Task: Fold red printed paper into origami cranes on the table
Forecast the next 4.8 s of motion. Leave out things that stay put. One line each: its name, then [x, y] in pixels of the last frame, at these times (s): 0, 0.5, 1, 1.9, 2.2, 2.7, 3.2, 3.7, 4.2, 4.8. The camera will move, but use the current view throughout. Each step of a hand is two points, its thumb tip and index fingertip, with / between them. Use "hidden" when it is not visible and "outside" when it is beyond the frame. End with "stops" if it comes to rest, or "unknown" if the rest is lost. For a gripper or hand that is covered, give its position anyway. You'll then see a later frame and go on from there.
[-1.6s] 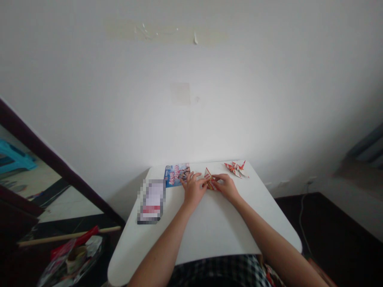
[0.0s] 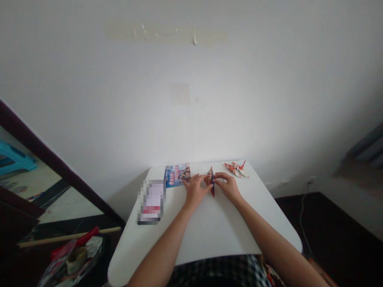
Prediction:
left hand: [210, 185]/[208, 178] [208, 185]/[208, 176] [202, 185]/[207, 179] [208, 188]/[208, 181] [208, 188]/[208, 181] [209, 189]/[208, 181] stops
right hand: [214, 180]/[214, 178] [217, 179]/[215, 172] [219, 183]/[211, 179] [218, 186]/[211, 183] [218, 186]/[211, 183] [217, 186]/[212, 184] [215, 186]/[211, 182] stops

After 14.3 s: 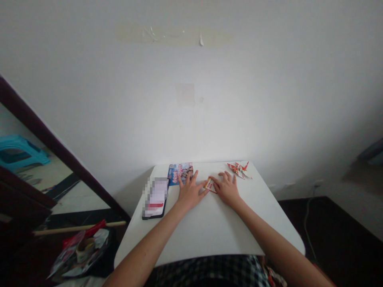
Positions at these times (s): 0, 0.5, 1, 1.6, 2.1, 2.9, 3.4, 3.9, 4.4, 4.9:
right hand: [214, 184]/[211, 177] [214, 184]/[211, 177] [214, 183]/[211, 176] [214, 185]/[211, 177] [214, 185]/[212, 177] [222, 188]/[220, 183] [216, 185]/[217, 182] [218, 186]/[216, 182] [219, 186]/[216, 182] [221, 184]/[215, 182]

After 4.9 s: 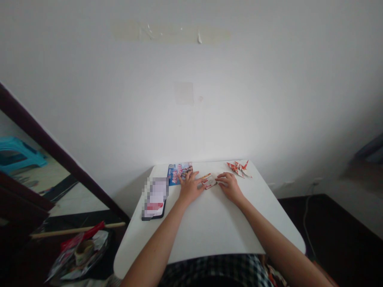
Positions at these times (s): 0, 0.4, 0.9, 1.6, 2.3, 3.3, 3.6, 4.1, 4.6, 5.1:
left hand: [206, 185]/[206, 182] [207, 188]/[207, 183] [206, 188]/[206, 183] [209, 191]/[208, 185] stops
right hand: [220, 183]/[215, 181] [220, 183]/[216, 183] [220, 183]/[217, 181] [217, 182]/[216, 181] [214, 180]/[215, 181] stops

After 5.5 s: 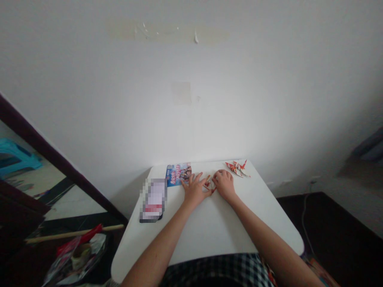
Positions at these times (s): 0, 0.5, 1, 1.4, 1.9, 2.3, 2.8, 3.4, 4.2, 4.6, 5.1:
right hand: [214, 179]/[215, 177] [214, 178]/[215, 177] [216, 178]/[217, 177] [217, 178]/[216, 177] [217, 177]/[216, 177] [217, 181]/[215, 178] [216, 182]/[215, 179] [216, 188]/[215, 180] [215, 189]/[215, 179] [216, 181]/[215, 180] [215, 188]/[213, 180]

